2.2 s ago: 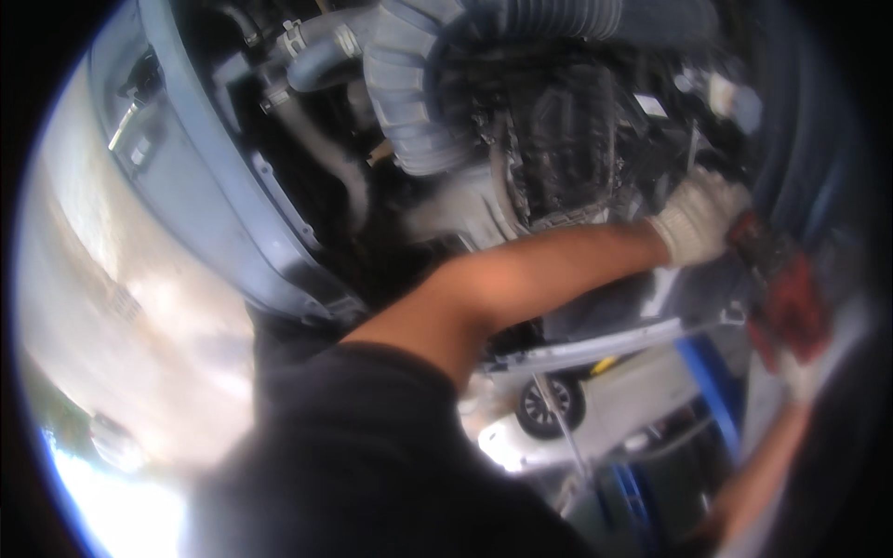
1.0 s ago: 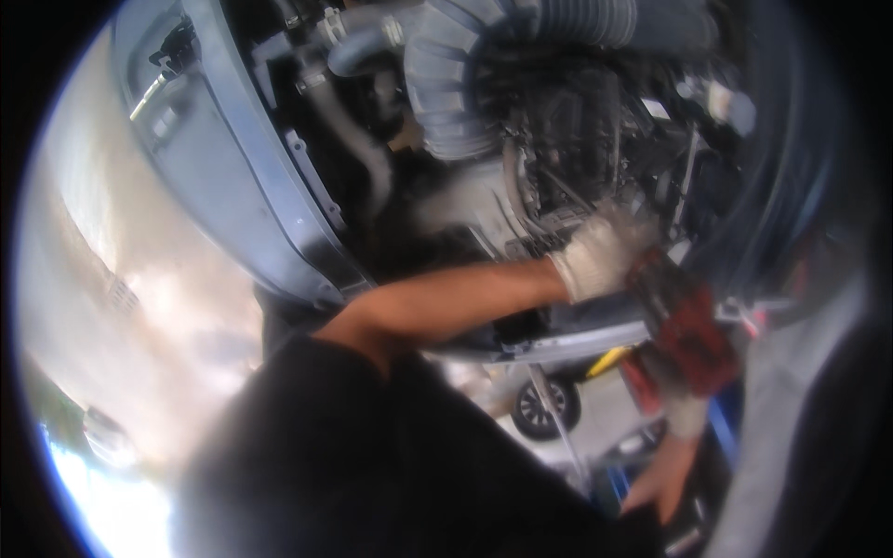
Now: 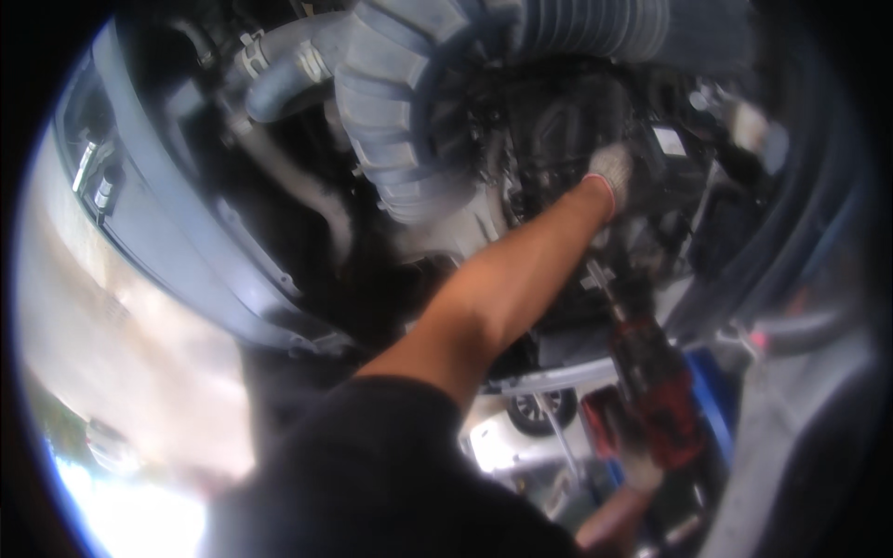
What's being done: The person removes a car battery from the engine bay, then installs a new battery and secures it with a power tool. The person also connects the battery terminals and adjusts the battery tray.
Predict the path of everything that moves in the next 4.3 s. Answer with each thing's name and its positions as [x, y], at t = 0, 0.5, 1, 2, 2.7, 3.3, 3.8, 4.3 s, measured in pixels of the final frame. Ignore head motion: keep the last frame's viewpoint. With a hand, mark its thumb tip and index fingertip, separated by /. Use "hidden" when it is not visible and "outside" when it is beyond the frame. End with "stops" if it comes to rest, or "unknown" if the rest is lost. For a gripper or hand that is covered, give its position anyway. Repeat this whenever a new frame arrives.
red cordless impact wrench: [653, 395] [648, 385] [587, 385] [519, 470] [585, 473] [647, 429] [666, 425] [674, 423]
long steel socket extension bar: [593, 262] [581, 261] [550, 238] [566, 428] [596, 313] [573, 248] [590, 262] [590, 258]
left hand: [638, 170]/[641, 159] [613, 193]/[606, 190] [527, 199]/[519, 156] [571, 478]/[616, 480] [573, 212]/[610, 225] [538, 188]/[559, 187] [589, 233]/[573, 217] [577, 229]/[570, 212]
right hand: [607, 417]/[622, 403] [600, 409]/[615, 396] [556, 406]/[555, 398] [480, 460]/[492, 455] [528, 471]/[541, 461] [597, 452]/[610, 437] [620, 441]/[635, 425] [632, 436]/[643, 419]

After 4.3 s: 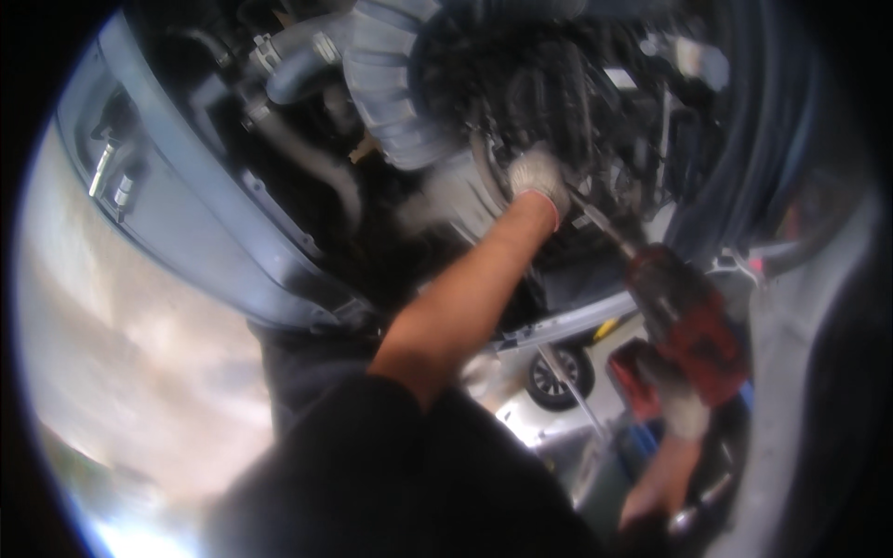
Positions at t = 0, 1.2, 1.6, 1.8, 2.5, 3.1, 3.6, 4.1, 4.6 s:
red cordless impact wrench: [687, 339] [700, 387] [694, 359] [696, 358] [697, 343] [685, 351] [651, 420] [673, 345] [666, 296]
long steel socket extension bar: [576, 199] [611, 253] [602, 236] [604, 236] [602, 228] [589, 228] [566, 237] [390, 323] [168, 142]
left hand: [561, 179]/[552, 166] [589, 219]/[584, 216] [570, 213]/[565, 200] [570, 204]/[565, 194] [570, 201]/[563, 188] [555, 197]/[550, 191] [543, 195]/[533, 182] [386, 183]/[404, 201] [127, 94]/[123, 101]
right hand: [649, 359]/[656, 340] [669, 384]/[674, 368] [658, 383]/[663, 368] [660, 377]/[664, 362] [675, 347]/[678, 330] [679, 340]/[682, 323] [671, 385]/[679, 373] [662, 316]/[671, 307] [665, 276]/[673, 268]

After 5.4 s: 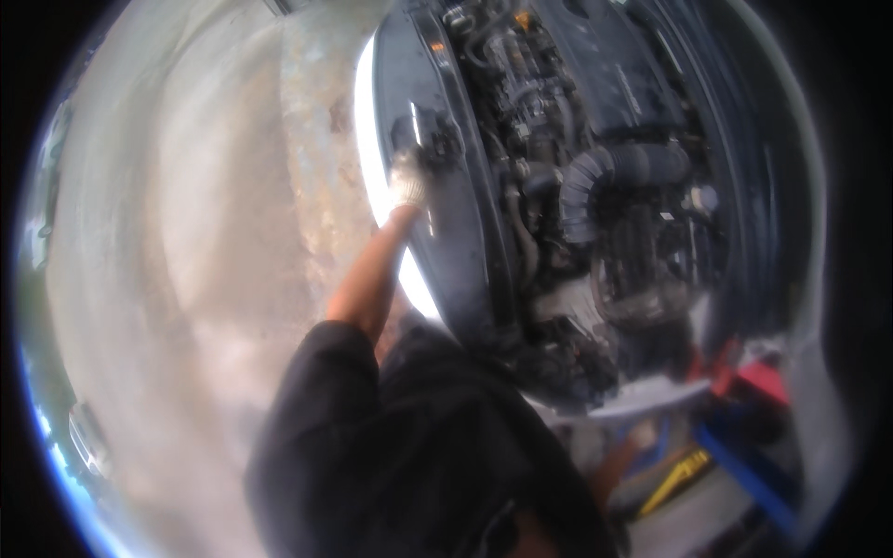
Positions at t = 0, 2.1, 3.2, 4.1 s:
left hand: [427, 164]/[420, 152] [756, 535]/[772, 532] [636, 354]/[629, 341] [637, 381]/[634, 373]
right hand: [644, 412]/[653, 409] [493, 471]/[488, 473] [620, 477]/[624, 473] [538, 491]/[536, 490]

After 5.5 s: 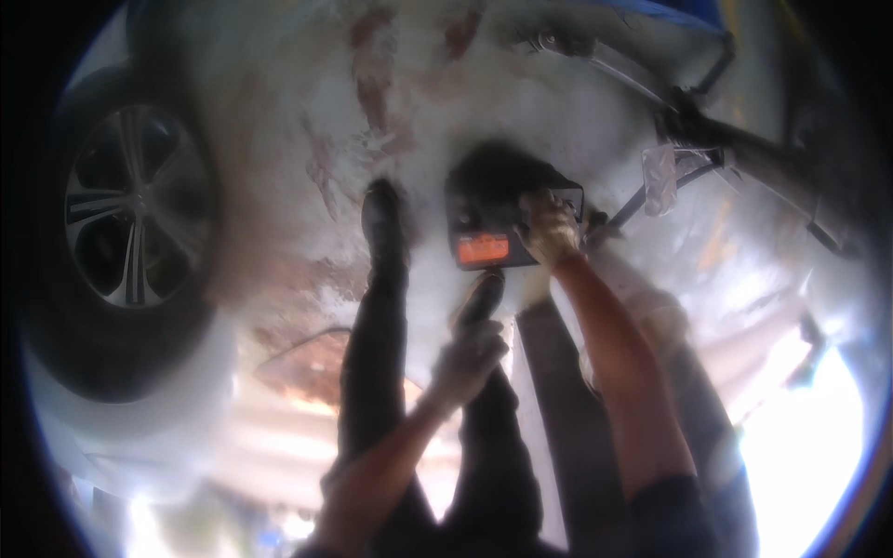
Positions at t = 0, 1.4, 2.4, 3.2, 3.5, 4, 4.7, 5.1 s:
black car battery with orange labels: [513, 223] [527, 223] [459, 268] outside [156, 535] [90, 491] hidden hidden
left hand: [496, 355]/[489, 336] [496, 324]/[497, 315] [408, 274]/[393, 257] [252, 529]/[257, 500] [171, 504]/[171, 487] [103, 436]/[105, 422] unknown
right hand: [517, 227]/[527, 199] [533, 235]/[544, 220] [511, 298]/[515, 261] unknown

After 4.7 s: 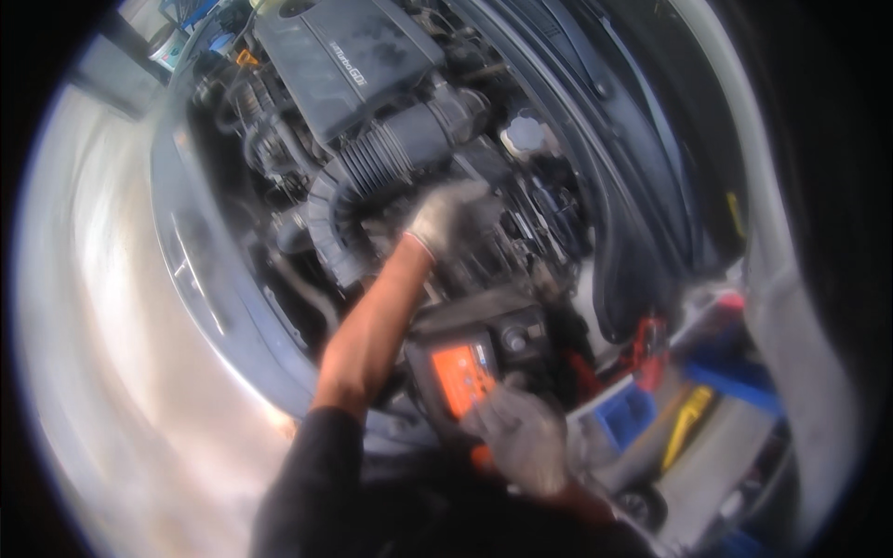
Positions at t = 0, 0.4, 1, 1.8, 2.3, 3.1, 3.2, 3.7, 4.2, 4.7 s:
black car battery with orange labels: [488, 379] [484, 376] [453, 348] [458, 260] [482, 268] [470, 263] [470, 265] [460, 282] [469, 268] [470, 266]
left hand: [483, 179]/[489, 184] [484, 240]/[479, 214] [412, 229]/[417, 209] [392, 216]/[388, 209] [419, 250]/[385, 216] [485, 261]/[480, 242] [493, 254]/[487, 242] [490, 268]/[470, 282] [499, 247]/[487, 260] [451, 293]/[431, 269]
right hand: [502, 395]/[516, 401] [493, 392]/[505, 392] [434, 325]/[436, 309] [438, 188]/[440, 197] [552, 265]/[540, 261] [536, 272]/[537, 268] [540, 270]/[540, 266] [570, 281]/[568, 270] [565, 288]/[553, 267] [517, 189]/[487, 153]

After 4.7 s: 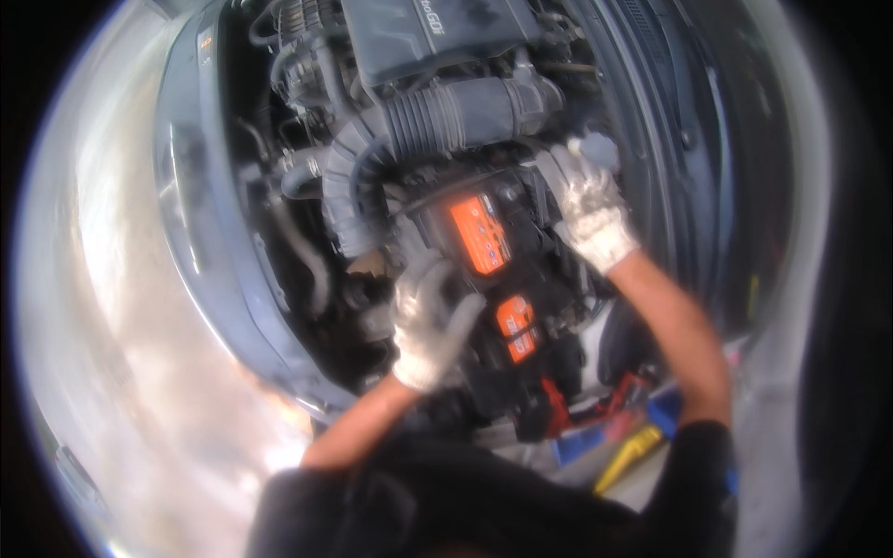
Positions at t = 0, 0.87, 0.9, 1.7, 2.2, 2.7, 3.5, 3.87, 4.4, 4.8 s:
black car battery with orange labels: [495, 272] [504, 282] [505, 283] [514, 272] [510, 264] [503, 261] [517, 278] stops
left hand: [468, 297]/[456, 267] [430, 278]/[412, 256] [431, 281]/[415, 259] [457, 267]/[447, 248] [455, 223]/[440, 193] [433, 212]/[422, 186] [511, 309]/[521, 292] [493, 280]/[510, 257] [518, 283]/[530, 260] [535, 201]/[539, 150]
right hand: [564, 203]/[548, 155] [535, 256]/[526, 212] [536, 262]/[524, 215] [521, 261]/[534, 249] [555, 284]/[568, 245] [552, 336]/[576, 295] [556, 321]/[572, 287] [554, 318]/[566, 290] [560, 316]/[556, 305] [575, 251]/[582, 218]

